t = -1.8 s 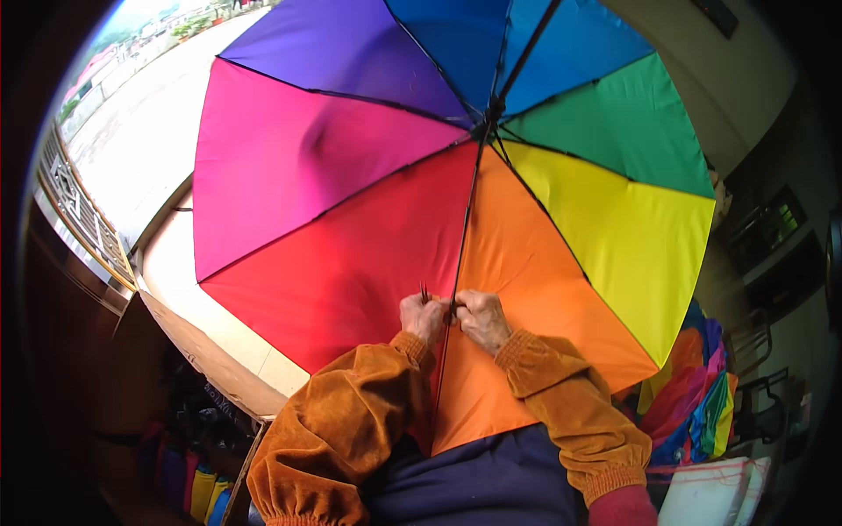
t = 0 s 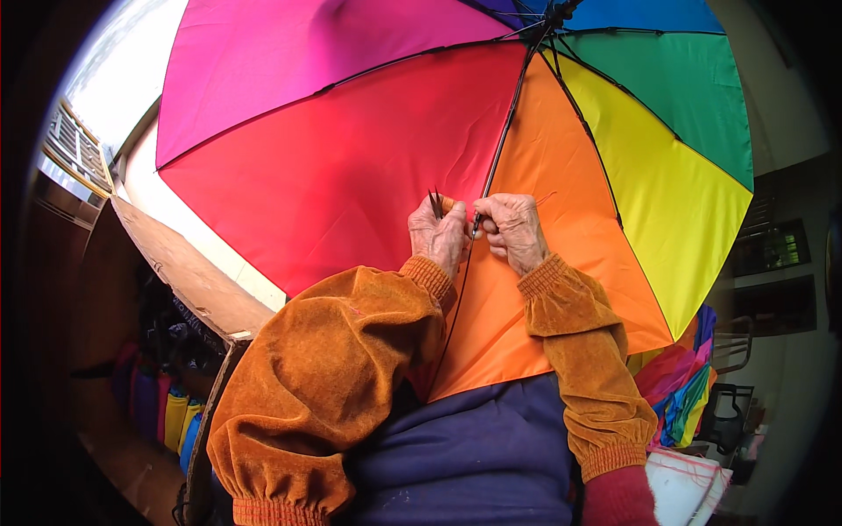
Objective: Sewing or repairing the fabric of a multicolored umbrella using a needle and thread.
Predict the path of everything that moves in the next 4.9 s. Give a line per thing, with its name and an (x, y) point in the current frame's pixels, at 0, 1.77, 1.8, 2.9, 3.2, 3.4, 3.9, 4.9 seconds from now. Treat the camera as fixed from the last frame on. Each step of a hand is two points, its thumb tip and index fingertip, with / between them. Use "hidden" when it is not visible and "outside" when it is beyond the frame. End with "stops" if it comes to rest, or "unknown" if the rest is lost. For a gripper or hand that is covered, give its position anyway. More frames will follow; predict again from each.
small black thread snips: (437, 206) (416, 198) (415, 197) (419, 196) (432, 198) (427, 199) (434, 206) (428, 197)
sewing needle with thread: hidden (465, 220) (463, 221) (463, 215) (470, 210) (470, 197) (477, 207) (471, 232)
left hand: (463, 202)/(458, 208) (447, 212)/(445, 212) (446, 211)/(445, 211) (452, 205)/(449, 207) (458, 201)/(457, 204) (451, 197)/(449, 200) (460, 205)/(459, 210) (458, 208)/(456, 211)

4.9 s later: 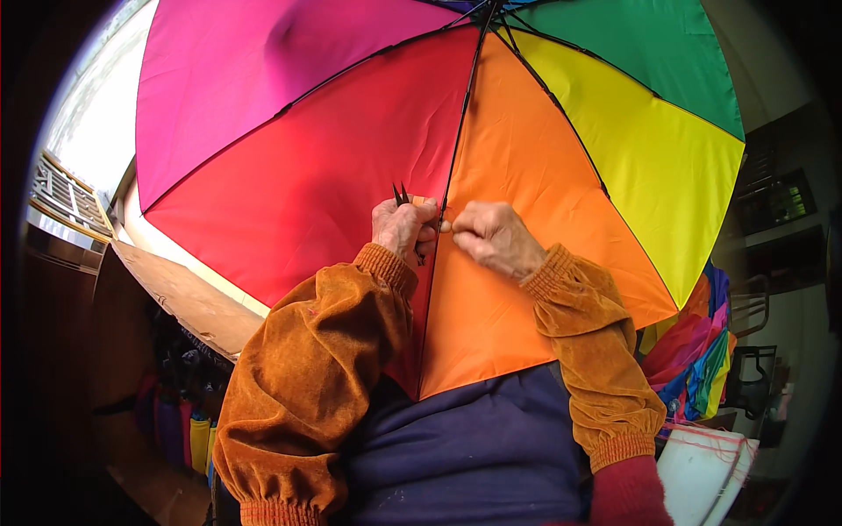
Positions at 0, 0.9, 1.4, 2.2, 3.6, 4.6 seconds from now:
small black thread snips: (401, 197) (404, 199) (406, 199) (386, 195) (384, 206) (391, 202)
sewing needle with thread: (447, 226) (481, 199) (547, 150) (449, 206) (451, 222) (446, 222)
left hand: (433, 203)/(430, 207) (435, 205)/(435, 207) (441, 214)/(435, 212) (414, 194)/(418, 203) (410, 209)/(406, 208) (417, 207)/(416, 209)
right hand: (460, 236)/(464, 235) (484, 200)/(488, 199) (535, 155)/(532, 163) (451, 216)/(456, 221) (461, 222)/(463, 234) (458, 229)/(463, 226)

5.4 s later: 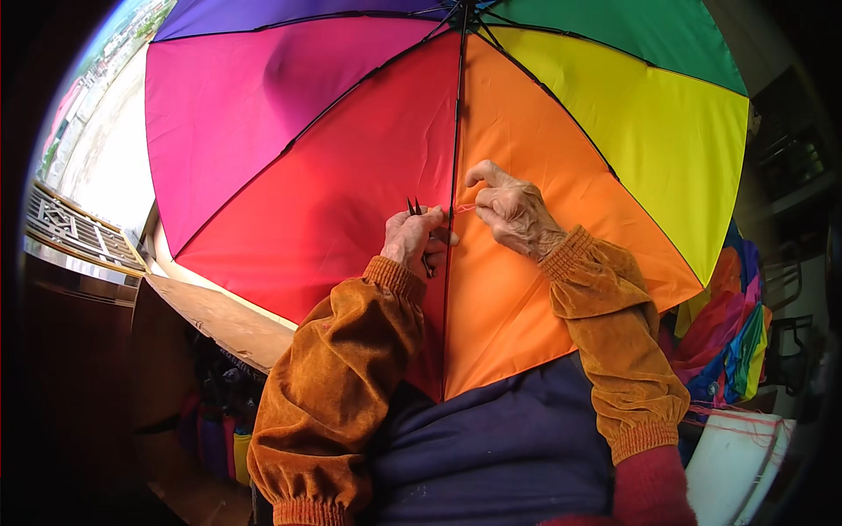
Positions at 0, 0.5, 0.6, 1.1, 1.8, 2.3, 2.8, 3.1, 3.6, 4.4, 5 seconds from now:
small black thread snips: (414, 210) (452, 201) (463, 210) (417, 188) (374, 179) (409, 196) (438, 226) (421, 220) (419, 212) (423, 213) (448, 214)
sewing needle with thread: (467, 206) (470, 200) (472, 204) (477, 200) (454, 210) (470, 205) (482, 173) (483, 170) (463, 203) (469, 216) (494, 131)
left hand: (440, 209)/(441, 217) (456, 211)/(459, 201) (466, 214)/(465, 205) (437, 183)/(432, 192) (402, 174)/(403, 182) (427, 203)/(423, 212) (451, 240)/(432, 236) (437, 237)/(432, 235) (441, 233)/(430, 230) (450, 231)/(441, 228) (462, 215)/(452, 216)
right hand: (483, 209)/(496, 214) (479, 210)/(481, 214) (478, 209)/(477, 213) (484, 214)/(490, 216) (471, 219)/(472, 220) (478, 203)/(483, 207) (491, 163)/(494, 173) (491, 159)/(489, 171) (474, 198)/(478, 208) (479, 208)/(482, 215) (503, 130)/(503, 142)

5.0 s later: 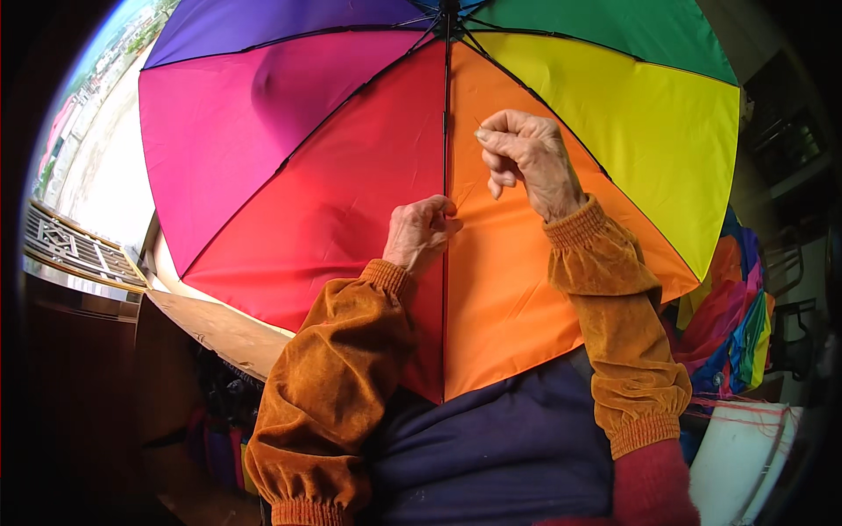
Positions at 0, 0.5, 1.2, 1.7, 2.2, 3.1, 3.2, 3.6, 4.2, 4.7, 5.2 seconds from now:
rainbow umbrella: (443, 134) (443, 134) (443, 134) (443, 134) (443, 134) (449, 140) (449, 139) (443, 110) (462, 101) (456, 109) (459, 109)
small black thread snips: (438, 218) (404, 198) (409, 199) (450, 220) (448, 219) (445, 223) (446, 222) (441, 193) (434, 151) (428, 120) (424, 120)
sewing needle with thread: (478, 134) (446, 211) (452, 194) (478, 166) (524, 137) (482, 146) (487, 146) (502, 154) (524, 173) (525, 124) (476, 114)
left hand: (452, 219)/(442, 220) (431, 200)/(427, 208) (432, 199)/(428, 207) (450, 222)/(445, 217) (444, 223)/(441, 213) (436, 233)/(428, 234) (437, 230)/(428, 232) (442, 234)/(432, 233) (450, 239)/(446, 241) (446, 126)/(441, 133) (450, 120)/(453, 125)
right hand: (486, 133)/(487, 144) (452, 226)/(456, 224) (460, 190)/(467, 196) (479, 168)/(478, 176) (524, 133)/(525, 146) (494, 152)/(476, 152) (498, 150)/(480, 149) (513, 150)/(500, 150) (540, 166)/(526, 168) (535, 118)/(529, 123) (481, 117)/(481, 119)

